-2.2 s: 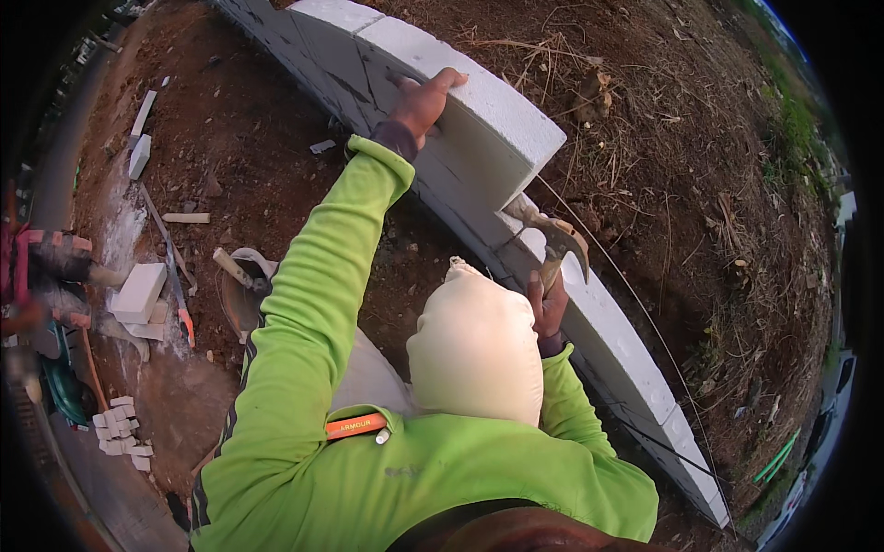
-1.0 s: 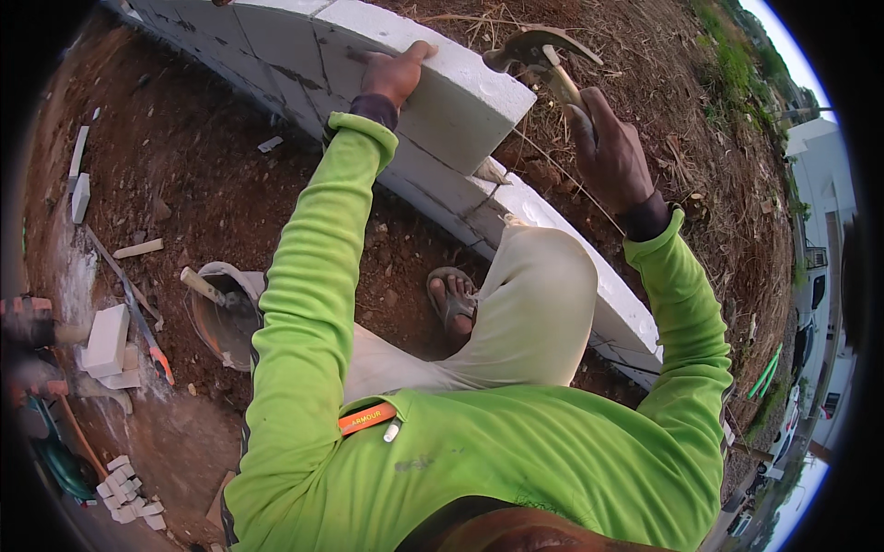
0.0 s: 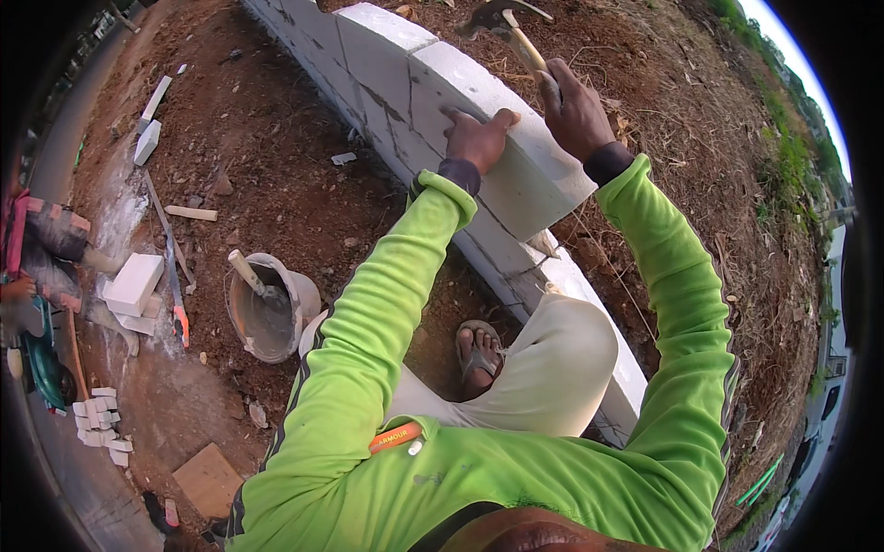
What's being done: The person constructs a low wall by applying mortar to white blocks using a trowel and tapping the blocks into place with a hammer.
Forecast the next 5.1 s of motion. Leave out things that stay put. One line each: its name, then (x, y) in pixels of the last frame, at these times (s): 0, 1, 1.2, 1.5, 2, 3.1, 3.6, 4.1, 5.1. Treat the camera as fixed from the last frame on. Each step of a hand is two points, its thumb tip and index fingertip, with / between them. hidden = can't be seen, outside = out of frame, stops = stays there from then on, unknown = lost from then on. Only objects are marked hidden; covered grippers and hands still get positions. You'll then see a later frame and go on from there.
claw hammer with wooden handle: (522, 44) (620, 288) (574, 291) (556, 263) (541, 252) (537, 428) (560, 453) stops
left hand: (512, 117)/(438, 116) (508, 109)/(484, 121) (509, 111)/(473, 118) (508, 114)/(470, 121) (486, 97)/(475, 107) (484, 89)/(478, 99) (492, 93)/(488, 108) (488, 90)/(487, 108) (486, 90)/(484, 108)
right hand: (532, 85)/(536, 80) (591, 305)/(590, 294) (551, 311)/(550, 318) (524, 278)/(525, 288) (510, 270)/(510, 280) (527, 445)/(532, 445) (696, 442)/(690, 435) (684, 452)/(679, 449) (678, 442)/(673, 437)

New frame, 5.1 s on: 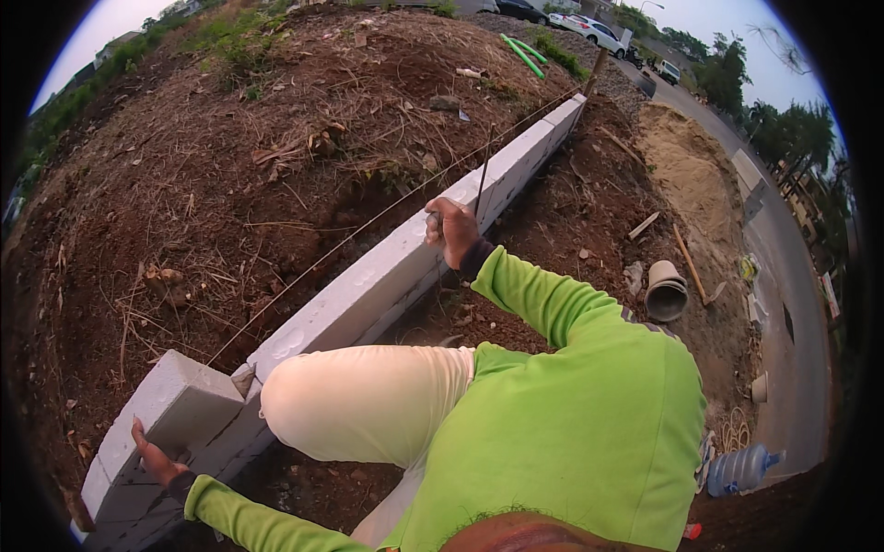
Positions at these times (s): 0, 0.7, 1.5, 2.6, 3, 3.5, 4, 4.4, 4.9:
left hand: (130, 419)/(147, 417) (130, 421)/(149, 418) (132, 420)/(151, 418) (132, 438)/(130, 473) (137, 448)/(138, 486) (137, 430)/(141, 478) (142, 433)/(144, 476) (122, 456)/(130, 477) (120, 470)/(118, 487)
right hand: (433, 202)/(428, 209) (407, 197)/(399, 207) (388, 259)/(382, 272) (350, 351)/(324, 346) (340, 352)/(318, 352) (330, 349)/(314, 357) (328, 350)/(312, 358) (328, 351)/(313, 360) (336, 363)/(314, 360)

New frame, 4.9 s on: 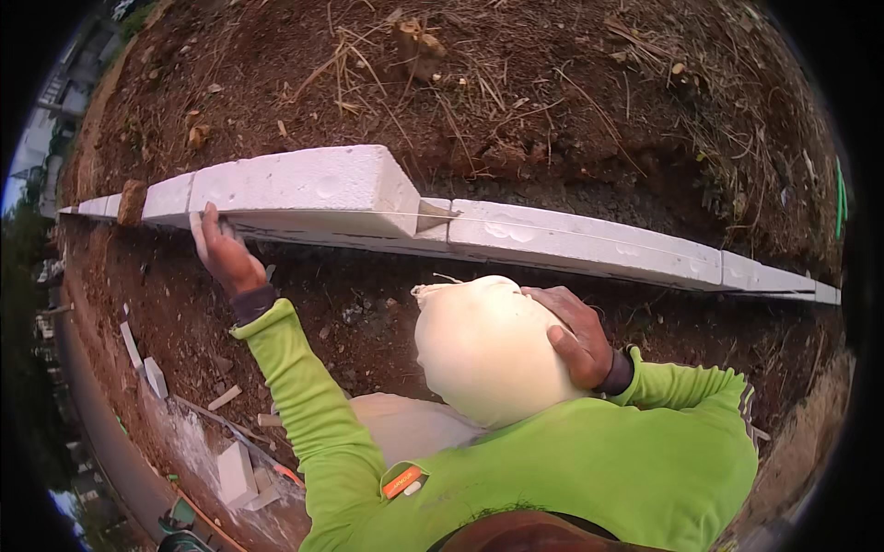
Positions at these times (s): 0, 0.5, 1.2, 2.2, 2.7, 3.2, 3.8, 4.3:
left hand: (205, 210)/(193, 214) (205, 209)/(200, 205) (327, 213)/(308, 192) (435, 225)/(447, 193) (436, 257)/(452, 231) (472, 259)/(488, 218) (460, 278)/(470, 253) (441, 270)/(446, 248)

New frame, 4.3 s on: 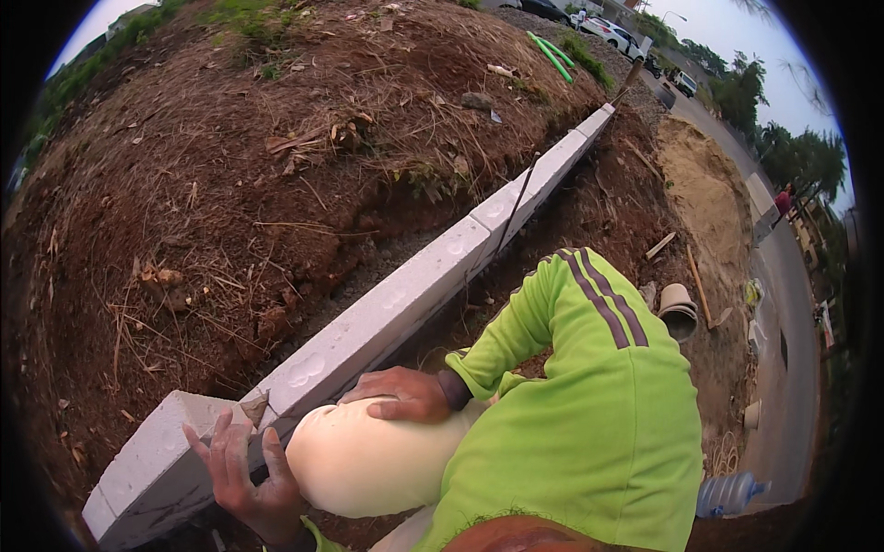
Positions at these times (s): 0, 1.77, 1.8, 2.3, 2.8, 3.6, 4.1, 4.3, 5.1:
left hand: (262, 442)/(247, 426) (367, 472)/(356, 462) (366, 472)/(355, 463) (361, 472)/(356, 469) (358, 475)/(352, 467) (350, 471)/(345, 466) (352, 469)/(350, 465) (352, 466)/(348, 462) (347, 463)/(346, 457)
right hand: (375, 414)/(345, 402) (616, 147)/(628, 141) (623, 143)/(634, 138) (655, 121)/(661, 121) (510, 283)/(512, 277) (349, 380)/(337, 391) stops

